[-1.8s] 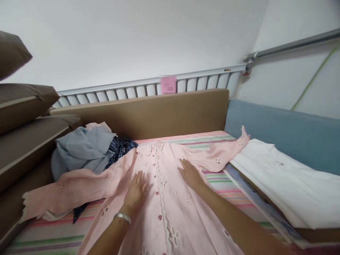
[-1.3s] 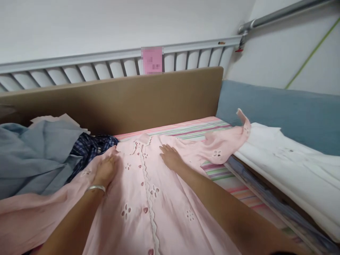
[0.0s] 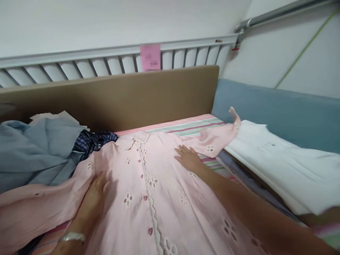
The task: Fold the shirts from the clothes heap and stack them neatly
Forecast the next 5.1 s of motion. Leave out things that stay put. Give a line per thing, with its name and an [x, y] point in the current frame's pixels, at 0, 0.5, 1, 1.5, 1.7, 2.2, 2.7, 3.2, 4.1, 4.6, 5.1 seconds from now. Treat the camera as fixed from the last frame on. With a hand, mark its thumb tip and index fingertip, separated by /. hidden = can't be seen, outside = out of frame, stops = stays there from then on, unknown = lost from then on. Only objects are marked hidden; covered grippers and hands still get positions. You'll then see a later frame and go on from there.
pink button-up eyelet shirt: [147, 202] [147, 202] [146, 202] [150, 204] [150, 206] [150, 205] [149, 210] [150, 217] [151, 226] [151, 224] [148, 224]
right hand: [174, 160]/[173, 152] [248, 236]/[236, 213] outside outside outside outside outside outside outside outside outside

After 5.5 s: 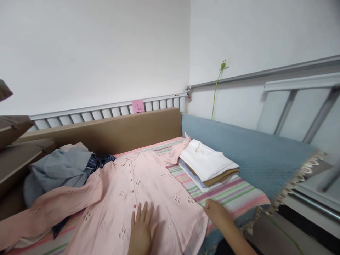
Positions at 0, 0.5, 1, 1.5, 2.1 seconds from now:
pink button-up eyelet shirt: [134, 198] [136, 193] [134, 194] [132, 203] [129, 215]
right hand: [209, 209]/[208, 211] [175, 174]/[175, 169] [169, 154]/[170, 150] [124, 164]/[125, 158] [187, 214]/[185, 204]

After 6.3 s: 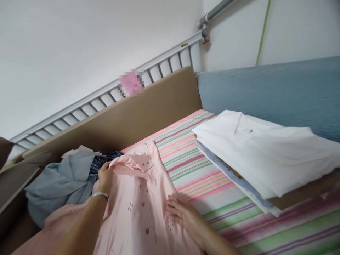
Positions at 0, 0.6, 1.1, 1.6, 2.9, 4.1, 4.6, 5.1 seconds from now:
pink button-up eyelet shirt: [135, 205] [136, 202] [136, 197] [139, 198] [135, 216] [136, 221] [140, 220] [139, 220]
left hand: [115, 165]/[115, 163] [162, 171]/[157, 160] [165, 153]/[157, 149] [154, 144]/[151, 141] [82, 191]/[91, 186] outside/[136, 251] outside outside
right hand: [174, 199]/[169, 198] [171, 202]/[168, 199] [167, 207]/[165, 204] [167, 207]/[164, 205] [170, 203]/[167, 203] [165, 224]/[158, 214] [172, 224]/[165, 218] [182, 228]/[175, 221]

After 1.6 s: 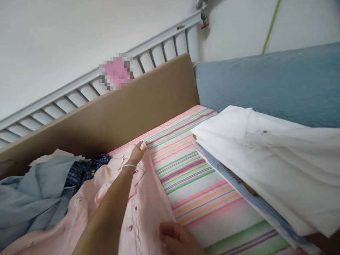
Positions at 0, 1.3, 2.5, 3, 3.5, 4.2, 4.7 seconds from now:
pink button-up eyelet shirt: [126, 212] [117, 248] [120, 254] [125, 251] [125, 248] outside outside
left hand: [145, 147]/[142, 143] outside/[23, 242] outside outside outside outside outside
right hand: [161, 236]/[157, 227] [164, 236]/[161, 230] outside/[147, 254] outside outside/[171, 254] outside outside

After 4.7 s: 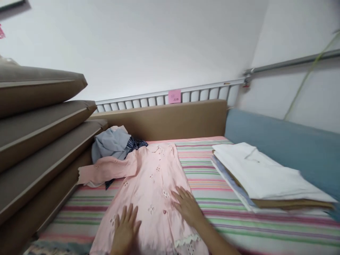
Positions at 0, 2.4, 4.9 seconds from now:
pink button-up eyelet shirt: [154, 188] [141, 185] [166, 175]
left hand: [139, 219]/[140, 205] [126, 221]/[130, 217] unknown
right hand: [175, 202]/[172, 192] [117, 130]/[116, 129] [146, 146]/[148, 147]

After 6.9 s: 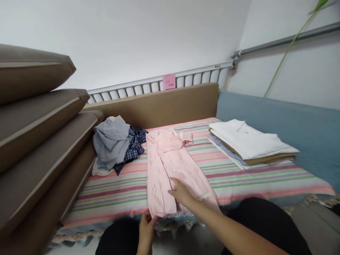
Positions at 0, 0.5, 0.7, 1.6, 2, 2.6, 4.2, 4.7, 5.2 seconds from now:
pink button-up eyelet shirt: [172, 169] [173, 168] [173, 168] [172, 169] [171, 165] [171, 161] [168, 158] [171, 160] hidden
left hand: [157, 215]/[154, 213] [161, 217]/[159, 212] [159, 219]/[160, 218] [157, 218]/[159, 211] [168, 188]/[165, 176] [162, 172]/[158, 163] unknown
right hand: [171, 192]/[169, 178] [176, 188]/[168, 179] [181, 189]/[172, 181] [183, 193]/[176, 187] [184, 182]/[180, 179] [178, 139]/[181, 140] [147, 135]/[147, 135] [182, 129]/[182, 131] unknown

